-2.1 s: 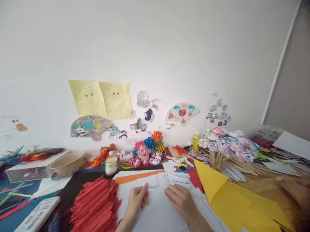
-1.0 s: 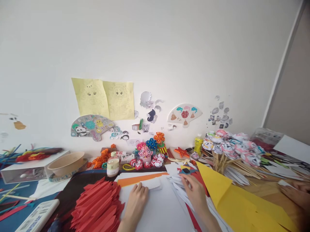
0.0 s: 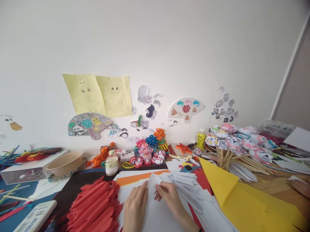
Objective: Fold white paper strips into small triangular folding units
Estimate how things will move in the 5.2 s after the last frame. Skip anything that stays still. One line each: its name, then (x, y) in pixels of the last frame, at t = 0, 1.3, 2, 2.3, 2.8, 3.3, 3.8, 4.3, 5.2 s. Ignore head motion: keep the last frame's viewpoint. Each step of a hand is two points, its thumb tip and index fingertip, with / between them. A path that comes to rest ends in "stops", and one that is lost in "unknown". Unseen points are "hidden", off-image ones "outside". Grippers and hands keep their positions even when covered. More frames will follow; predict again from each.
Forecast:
white paper strip: (152, 191) (151, 201) (152, 204) (153, 205) (153, 208) (153, 208) (154, 209) (156, 208) (157, 208)
left hand: (146, 192)/(148, 183) (149, 188)/(150, 192) (150, 189)/(151, 194) (151, 190)/(152, 195) (151, 191)/(152, 196) (151, 190)/(151, 196) (153, 191)/(154, 201) (154, 191)/(153, 202) (158, 194)/(157, 204)
right hand: (156, 184)/(156, 196) (151, 192)/(153, 196) (154, 190)/(155, 191) (154, 190)/(155, 192) (154, 190)/(157, 192) (154, 191)/(157, 194) (155, 190)/(158, 194) (157, 188)/(159, 192) (158, 185)/(159, 191)

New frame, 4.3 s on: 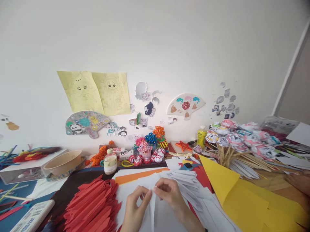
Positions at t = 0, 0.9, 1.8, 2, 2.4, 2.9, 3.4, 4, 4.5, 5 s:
white paper strip: (153, 208) (154, 208) (159, 194) (160, 193) (156, 189) (153, 195) (151, 203) (154, 199) (153, 203) (156, 204)
left hand: (152, 190)/(150, 202) (156, 193)/(155, 203) (157, 194)/(158, 208) (157, 194)/(159, 206) (153, 191)/(157, 203) (149, 189)/(148, 187) (144, 190)/(143, 189) (145, 185)/(146, 188) (147, 188)/(146, 192) (147, 187)/(148, 190)
right hand: (155, 187)/(157, 191) (156, 184)/(157, 189) (164, 175)/(165, 181) (165, 174)/(166, 179) (161, 179)/(156, 184) (149, 196)/(150, 190) (148, 192)/(156, 199) (150, 192)/(150, 195) (150, 191)/(150, 199) (151, 191)/(159, 199)

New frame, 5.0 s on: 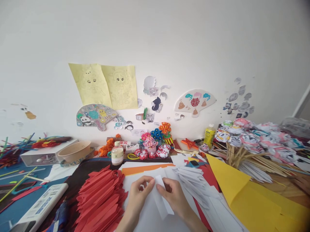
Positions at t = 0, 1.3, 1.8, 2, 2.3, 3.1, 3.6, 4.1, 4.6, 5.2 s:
white paper strip: (162, 197) (163, 198) (164, 193) (160, 175) (164, 176) (161, 172) (157, 171) (161, 171) stops
left hand: (154, 180)/(155, 183) (154, 184)/(152, 193) (155, 183)/(154, 185) (151, 178)/(149, 180) (156, 180)/(156, 186) (155, 187)/(159, 176) (153, 185)/(157, 185) (155, 181)/(154, 183) (156, 182)/(154, 186) (156, 182)/(153, 188)
right hand: (158, 184)/(166, 193) (159, 183)/(169, 190) (160, 184)/(162, 188) (162, 177)/(164, 168) (158, 181)/(157, 186) (164, 175)/(165, 184) (163, 178)/(161, 185) (160, 182)/(158, 179) (160, 182)/(156, 185) (159, 184)/(157, 188)

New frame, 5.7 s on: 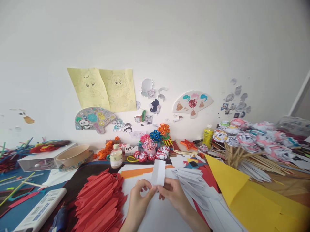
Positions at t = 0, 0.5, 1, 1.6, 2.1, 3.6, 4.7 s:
white paper strip: (158, 174) (159, 174) (160, 173) (155, 188) (157, 188) (159, 198) (162, 197)
left hand: (156, 185)/(152, 192) (154, 183)/(155, 194) (158, 186)/(155, 198) (148, 180)/(149, 185) (150, 185)/(153, 179) (152, 182)/(152, 188) (155, 185)/(153, 190)
right hand: (157, 185)/(156, 189) (158, 185)/(157, 188) (157, 183)/(158, 188) (151, 191)/(157, 198) (154, 184)/(161, 195) (154, 188)/(158, 199) (156, 188)/(167, 197)

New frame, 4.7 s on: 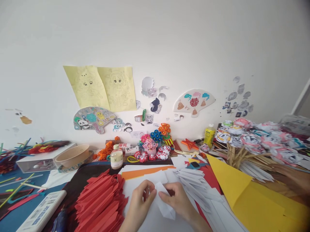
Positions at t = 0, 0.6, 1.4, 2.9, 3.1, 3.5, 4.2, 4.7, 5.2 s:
white paper strip: (165, 201) (161, 179) (162, 178) (158, 178) (158, 177) (161, 180) (162, 181) (163, 183) (165, 180)
left hand: (157, 189)/(155, 194) (157, 188)/(154, 194) (154, 194)/(161, 187) (154, 190)/(159, 187) (153, 186)/(150, 176) (155, 186)/(153, 192) (156, 187)/(154, 196) (154, 186)/(154, 195) (158, 189)/(157, 199)
right hand: (159, 192)/(169, 202) (158, 187)/(158, 191) (162, 187)/(169, 196) (159, 190)/(163, 197) (158, 191)/(157, 191) (158, 193)/(155, 190) (158, 189)/(158, 193) (159, 189)/(160, 194) (160, 187)/(162, 191)

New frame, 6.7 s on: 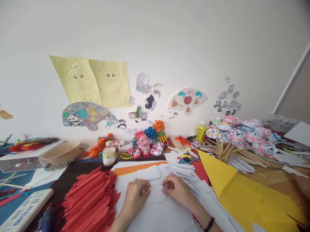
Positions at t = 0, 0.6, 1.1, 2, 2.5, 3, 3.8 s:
white paper strip: (157, 192) (157, 193) (157, 194) (156, 195) (156, 196) (157, 199) (161, 187)
left hand: (148, 190)/(150, 190) (148, 190)/(150, 191) (148, 189)/(155, 188) (152, 195)/(152, 197) (147, 193)/(151, 194) (151, 193)/(152, 193) (157, 195)/(156, 193)
right hand: (164, 190)/(163, 187) (165, 189)/(161, 187) (164, 188)/(158, 187) (163, 190)/(161, 196) (172, 194)/(161, 197) unknown

